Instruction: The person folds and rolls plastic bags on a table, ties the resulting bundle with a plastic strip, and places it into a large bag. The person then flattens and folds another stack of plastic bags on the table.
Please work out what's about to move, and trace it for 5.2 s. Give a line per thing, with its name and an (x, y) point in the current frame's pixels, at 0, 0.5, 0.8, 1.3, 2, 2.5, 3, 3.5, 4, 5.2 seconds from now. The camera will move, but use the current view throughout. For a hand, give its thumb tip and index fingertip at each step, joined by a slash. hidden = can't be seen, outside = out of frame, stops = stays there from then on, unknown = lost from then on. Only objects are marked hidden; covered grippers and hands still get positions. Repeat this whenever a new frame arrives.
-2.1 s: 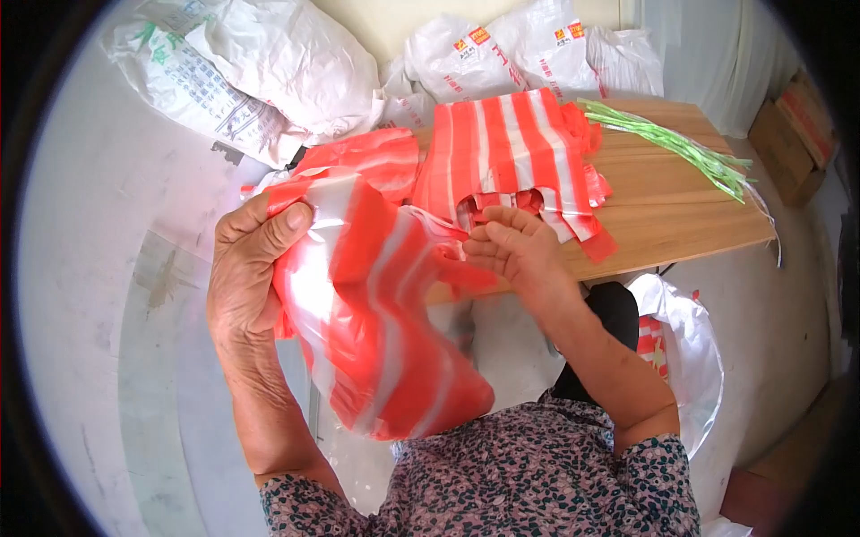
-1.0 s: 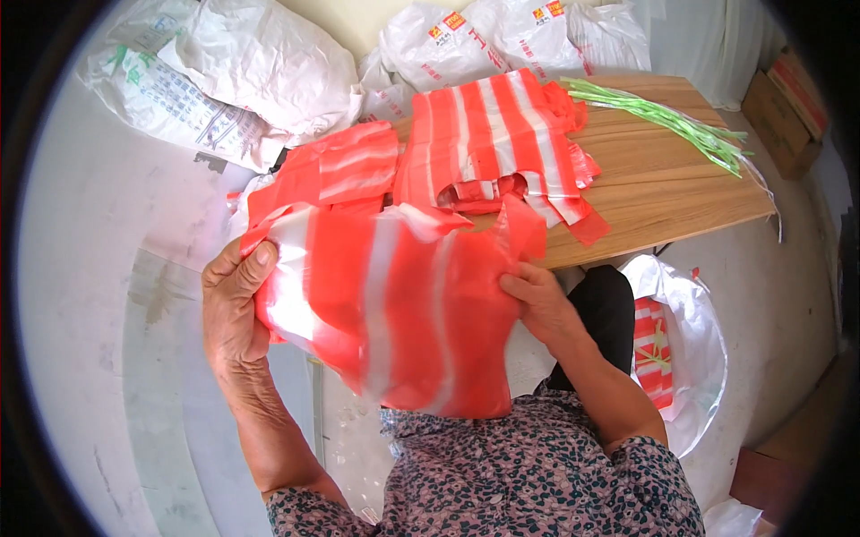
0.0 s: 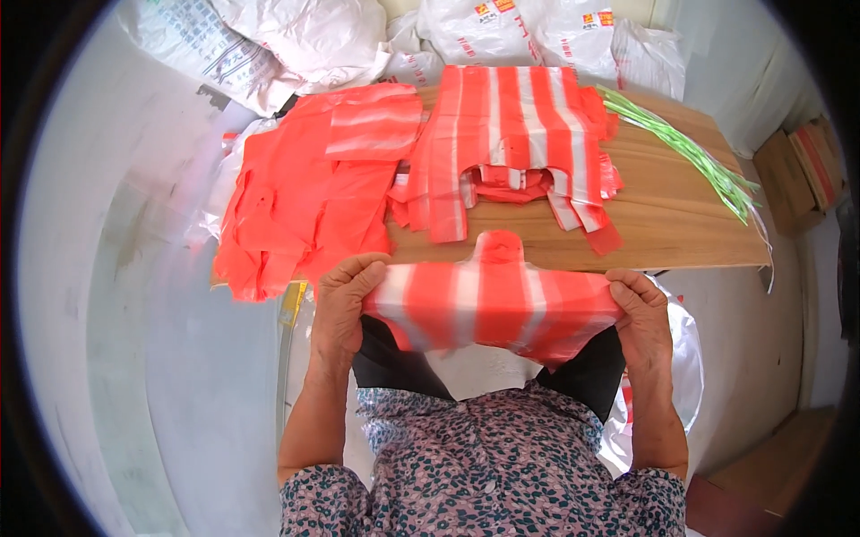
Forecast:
stack of red-and-white striped plastic bags: (490, 303) (488, 301) (486, 301) (481, 303) (487, 312) (467, 309) (341, 104) (394, 194) stops
left hand: (378, 265)/(384, 257) (389, 321)/(385, 292) (386, 319)/(381, 289) (382, 318)/(378, 288) (385, 331)/(383, 307) (351, 286)/(353, 272) (216, 140)/(219, 131) (322, 264)/(328, 256) (317, 267)/(318, 252) (412, 256)/(394, 229)
right hand: (615, 285)/(611, 272) (599, 300)/(594, 283) (588, 320)/(585, 286) (585, 316)/(580, 291) (609, 311)/(606, 296) (614, 275)/(617, 263) (521, 90)/(519, 78) (488, 239)/(486, 236) (497, 248)/(494, 243) (414, 193)/(404, 174)

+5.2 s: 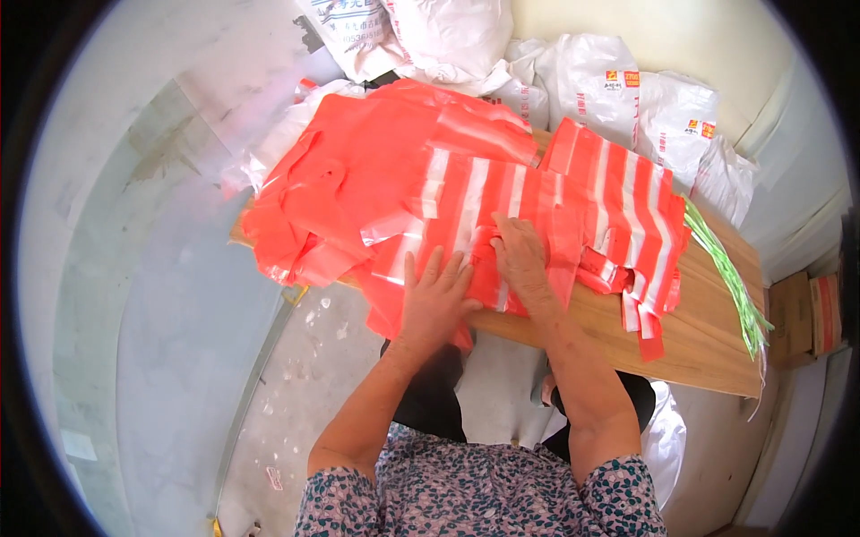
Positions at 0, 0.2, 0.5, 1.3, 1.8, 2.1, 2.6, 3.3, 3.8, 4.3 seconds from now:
stack of red-and-white striped plastic bags: (486, 231) (483, 231) (491, 230) (492, 227) (488, 226) (488, 228) (497, 228) (495, 229) (503, 229) (506, 226)
left hand: (474, 301)/(469, 267) (473, 301)/(462, 266) (509, 299)/(508, 275) (544, 243)/(532, 199) (535, 238)/(538, 193) (539, 242)/(545, 215) (520, 245)/(530, 231) (488, 256)/(505, 247) (533, 234)/(543, 199) (530, 236)/(547, 206)
right hand: (498, 237)/(496, 214) (500, 248)/(507, 222) (559, 269)/(575, 251) (544, 270)/(573, 241) (541, 264)/(576, 234) (541, 263)/(570, 240) (537, 269)/(559, 243) (536, 279)/(548, 257) (549, 259)/(557, 245) (561, 256)/(564, 248)

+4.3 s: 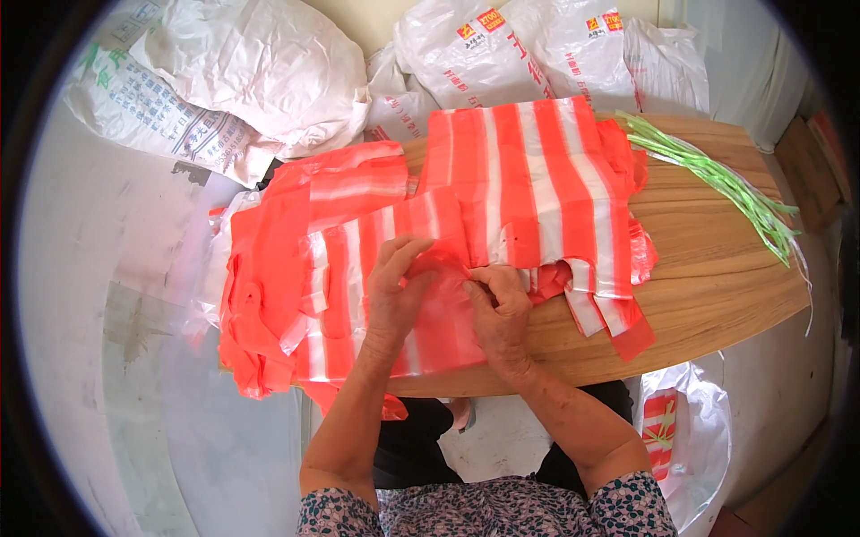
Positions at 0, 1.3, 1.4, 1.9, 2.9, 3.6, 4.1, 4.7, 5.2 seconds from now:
left hand: (431, 277)/(427, 239) (423, 284)/(431, 278) (423, 285)/(430, 278) (427, 301)/(443, 286) (417, 309)/(432, 297) (417, 330)/(436, 309) (416, 320)/(435, 298) (420, 293)/(428, 264) (464, 302)/(453, 259)
right hand: (472, 284)/(473, 273) (475, 282)/(474, 276) (474, 283)/(473, 276) (483, 263)/(480, 255) (468, 285)/(463, 282) (460, 296)/(456, 264) (475, 288)/(467, 241) (474, 288)/(470, 236) (463, 282)/(476, 230)

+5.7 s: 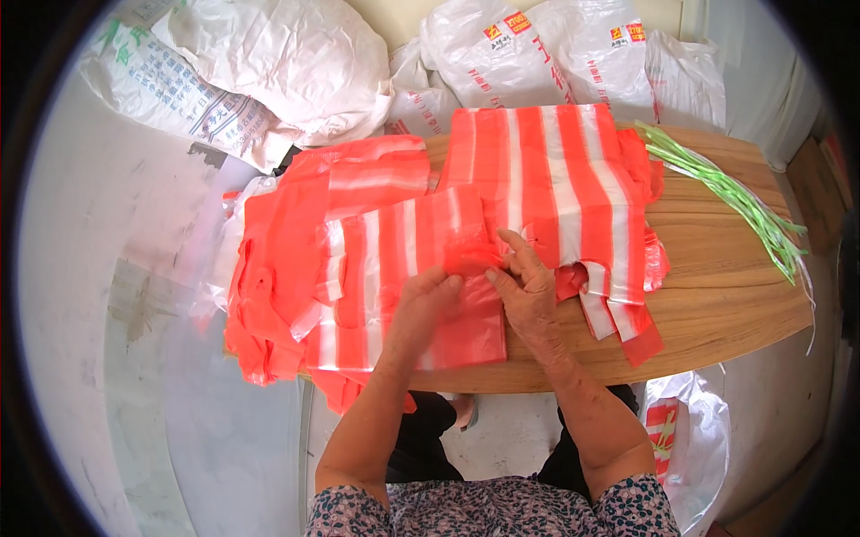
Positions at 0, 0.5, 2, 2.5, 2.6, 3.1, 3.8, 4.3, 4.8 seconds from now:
left hand: (460, 275)/(468, 280) (464, 269)/(469, 267) (468, 271)/(473, 257) (474, 274)/(465, 239) (475, 276)/(465, 239) (468, 258)/(473, 241) (409, 332)/(430, 318) (418, 342)/(425, 336) (413, 343)/(423, 339)
right hand: (487, 273)/(499, 230) (498, 270)/(510, 239) (491, 268)/(507, 242) (478, 276)/(497, 235) (489, 273)/(502, 233) (506, 274)/(500, 256) (500, 324)/(500, 328) (485, 312)/(481, 301) (490, 320)/(488, 314)

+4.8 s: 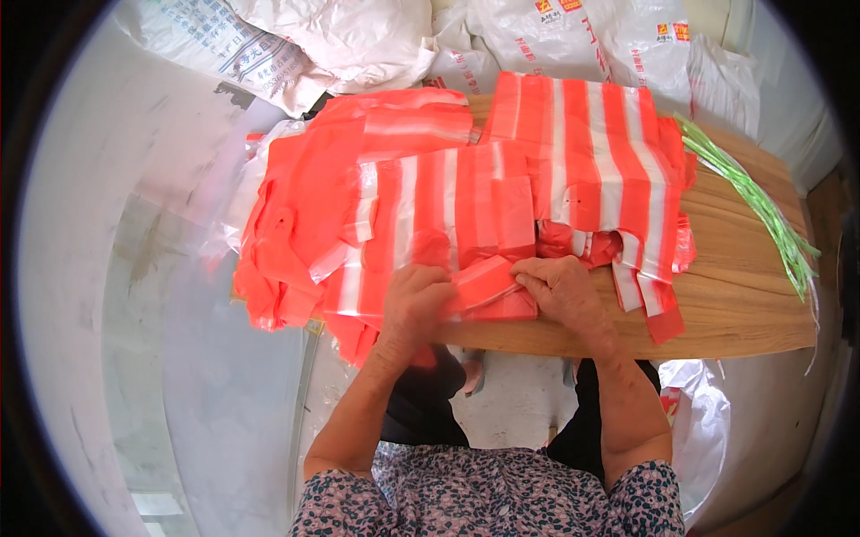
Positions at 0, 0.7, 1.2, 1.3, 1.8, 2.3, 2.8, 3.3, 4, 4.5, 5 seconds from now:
stack of red-and-white striped plastic bags: (443, 236) (436, 239) (440, 236) (441, 234) (433, 238) (429, 240) (421, 242) (413, 243) (419, 242) (399, 248) (406, 241)
left hand: (439, 294)/(450, 291) (442, 300)/(450, 281) (406, 253)/(411, 244) (407, 252)/(411, 245) (409, 259)/(414, 246) (403, 258)/(408, 243) (370, 252)/(373, 240) (326, 266)/(319, 255) (322, 268)/(319, 260) (297, 269)/(308, 263) (344, 259)/(340, 251)
right hand: (521, 280)/(519, 274) (548, 268)/(547, 256) (533, 196)/(522, 160) (534, 196)/(523, 158) (516, 221)/(521, 203) (466, 299)/(467, 270) (466, 300)/(452, 283) (410, 241)/(403, 225) (391, 192)/(386, 178) (370, 243)/(354, 223) (387, 201)/(374, 189)

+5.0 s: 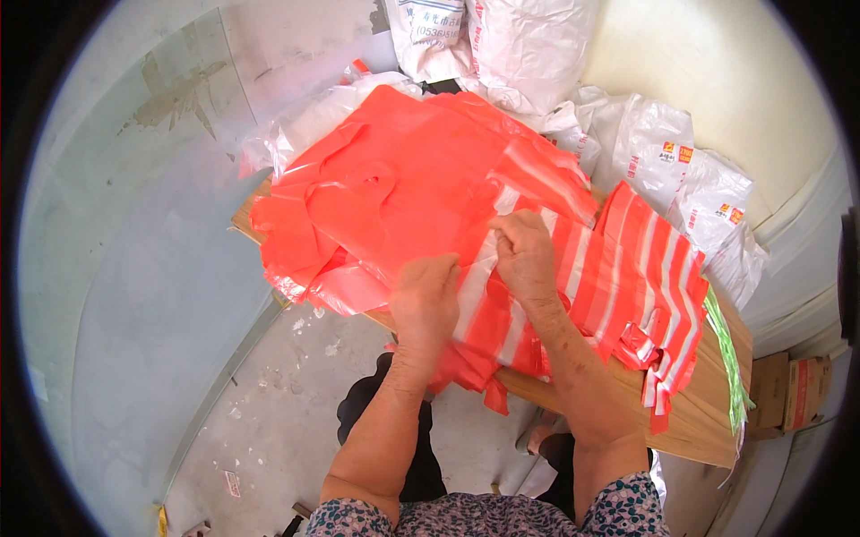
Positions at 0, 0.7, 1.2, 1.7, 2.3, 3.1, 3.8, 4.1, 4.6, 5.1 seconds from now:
stack of red-and-white striped plastic bags: (524, 286) (523, 287) (522, 289) (524, 298) (541, 297) stops
left hand: (452, 269)/(453, 259) (451, 288)/(458, 283) (443, 290)/(453, 284) (450, 287)/(446, 256) (447, 291)/(469, 288) (492, 329)/(504, 323) (493, 360)/(509, 343) (493, 360)/(516, 342) (494, 358)/(512, 343) (497, 355)/(524, 335)
right hand: (506, 233)/(504, 216) (487, 234)/(493, 220) (489, 231)/(497, 218) (513, 253)/(510, 229) (529, 343)/(529, 328) (508, 364)/(522, 347) (542, 381)/(547, 351) (540, 364)/(557, 330) (541, 342)/(543, 329) (531, 369)/(534, 362)

